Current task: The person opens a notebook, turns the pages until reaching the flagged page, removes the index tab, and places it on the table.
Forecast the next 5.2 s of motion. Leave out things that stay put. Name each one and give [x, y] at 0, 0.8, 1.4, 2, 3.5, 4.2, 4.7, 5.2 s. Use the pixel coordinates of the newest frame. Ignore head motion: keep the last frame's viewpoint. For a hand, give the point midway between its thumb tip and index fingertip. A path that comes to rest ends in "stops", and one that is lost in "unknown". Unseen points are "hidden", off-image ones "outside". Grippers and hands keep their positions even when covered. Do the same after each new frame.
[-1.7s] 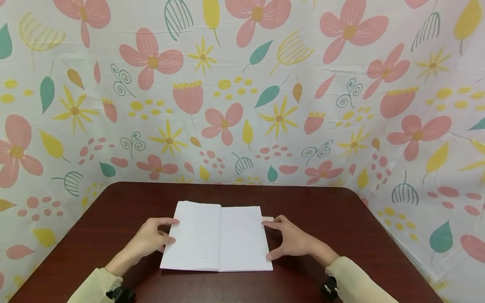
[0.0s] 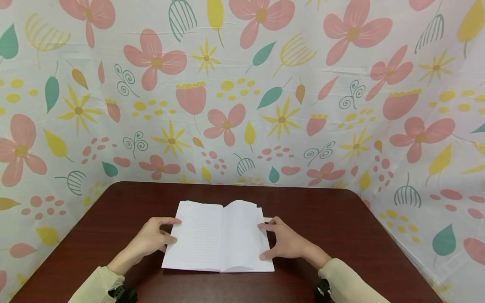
white lined notebook page: [244, 234] [238, 230] [236, 227] [233, 224] [212, 228] [205, 231] [201, 233] [198, 235]
right hand: [267, 241] [259, 238] [253, 229] [251, 222] [227, 221] [216, 224] [210, 226] [202, 229]

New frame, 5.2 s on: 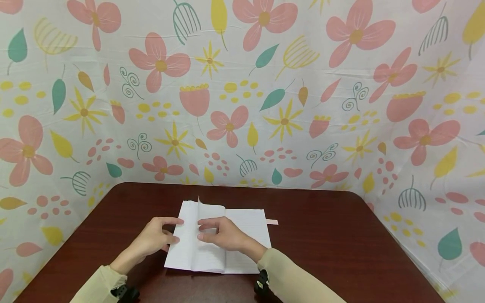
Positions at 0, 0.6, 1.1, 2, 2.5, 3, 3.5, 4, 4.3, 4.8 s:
right hand: [205, 230] [205, 234] [209, 232] [255, 229] [273, 236] [275, 242] [274, 243] [274, 244] [273, 243] [268, 240]

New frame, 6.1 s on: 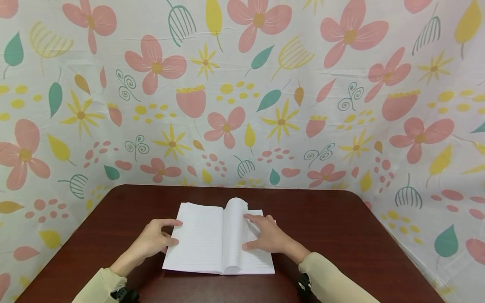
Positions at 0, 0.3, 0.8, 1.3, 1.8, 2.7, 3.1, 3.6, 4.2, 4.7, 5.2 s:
white lined notebook page: [235, 232] [232, 232] [229, 229] [226, 228] [221, 228] [211, 229] [207, 231] [203, 233] [198, 237] stops
right hand: [251, 231] [246, 228] [242, 224] [240, 222] [235, 219] [222, 218] [220, 217] [213, 221] [207, 234] [206, 235] [215, 237]

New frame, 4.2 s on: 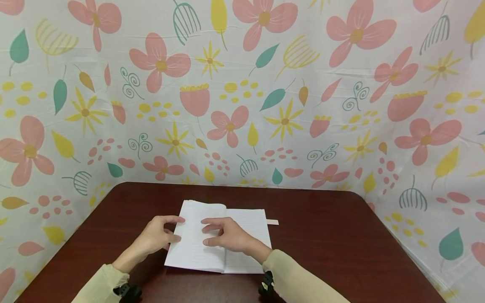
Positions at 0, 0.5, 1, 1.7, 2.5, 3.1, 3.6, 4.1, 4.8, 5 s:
right hand: [209, 232] [208, 233] [217, 236] [257, 235] [273, 241] [271, 242] [271, 242] [271, 241] [266, 239] [264, 238]

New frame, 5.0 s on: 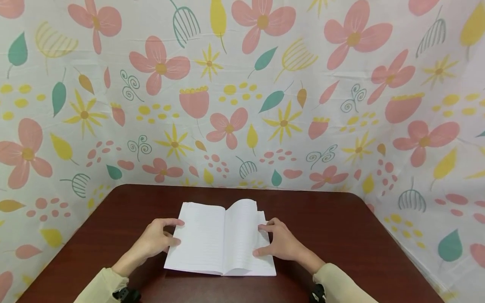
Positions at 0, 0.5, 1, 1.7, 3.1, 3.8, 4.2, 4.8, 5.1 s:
white lined notebook page: [242, 234] [243, 233] [242, 231] [240, 230] [216, 232] [206, 234] [202, 235] stops
right hand: [264, 240] [263, 233] [262, 227] [257, 225] [230, 226] [215, 228] [210, 229] [204, 235] [204, 235]

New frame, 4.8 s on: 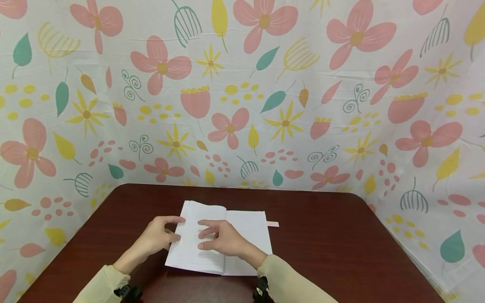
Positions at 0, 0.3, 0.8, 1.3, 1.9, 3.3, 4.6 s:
white lined notebook page: [248, 242] [248, 242] [248, 242] [248, 242] [248, 242] [248, 242] [244, 234]
right hand: [205, 234] [205, 235] [212, 234] [242, 232] [274, 240] [275, 246] [265, 235]

